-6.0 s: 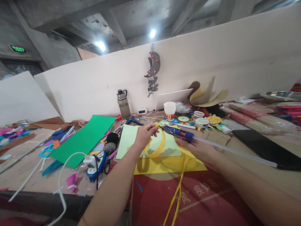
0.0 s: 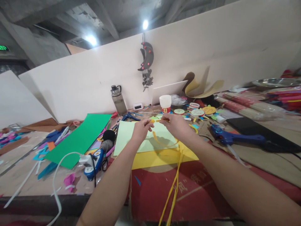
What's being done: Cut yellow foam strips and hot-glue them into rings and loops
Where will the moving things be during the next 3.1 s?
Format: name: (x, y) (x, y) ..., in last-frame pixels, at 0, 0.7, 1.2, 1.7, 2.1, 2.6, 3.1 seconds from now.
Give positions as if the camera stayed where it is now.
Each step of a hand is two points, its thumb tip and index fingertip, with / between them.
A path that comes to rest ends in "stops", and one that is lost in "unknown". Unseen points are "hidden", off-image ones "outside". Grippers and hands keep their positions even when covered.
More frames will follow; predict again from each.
left hand: (153, 123)/(154, 124) (155, 126)/(157, 127) (155, 126)/(157, 128) (156, 127)/(158, 130) (156, 128)/(158, 130) (158, 128)/(158, 129) (156, 127)/(155, 124)

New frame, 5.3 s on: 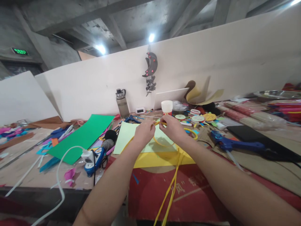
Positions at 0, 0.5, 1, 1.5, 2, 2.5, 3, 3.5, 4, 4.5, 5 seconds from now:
left hand: (153, 126)/(156, 122) (152, 126)/(155, 126) (156, 126)/(156, 128) (156, 126)/(157, 124) (153, 125)/(155, 123) (154, 126)/(155, 123) (154, 126)/(155, 127) (155, 127)/(155, 129) (153, 128)/(154, 129) (154, 130)/(156, 130) (153, 129)/(154, 129)
right hand: (161, 124)/(161, 124) (160, 127)/(161, 128) (160, 126)/(161, 127) (160, 126)/(159, 125) (158, 125)/(158, 122) (158, 125)/(156, 125) (157, 127)/(157, 127) (158, 127)/(158, 128) stops

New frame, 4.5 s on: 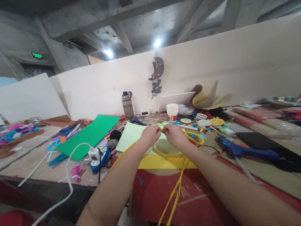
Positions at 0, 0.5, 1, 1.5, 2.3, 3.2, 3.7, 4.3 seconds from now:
bunch of long yellow foam strips: (180, 181) (180, 181) (180, 181) (179, 184) (202, 197) stops
right hand: (164, 130)/(164, 132) (163, 131)/(163, 132) (162, 130)/(162, 131) (180, 170)/(172, 172) (158, 133)/(156, 133) (165, 132)/(163, 131) (165, 132)/(165, 135) (165, 132)/(164, 133)

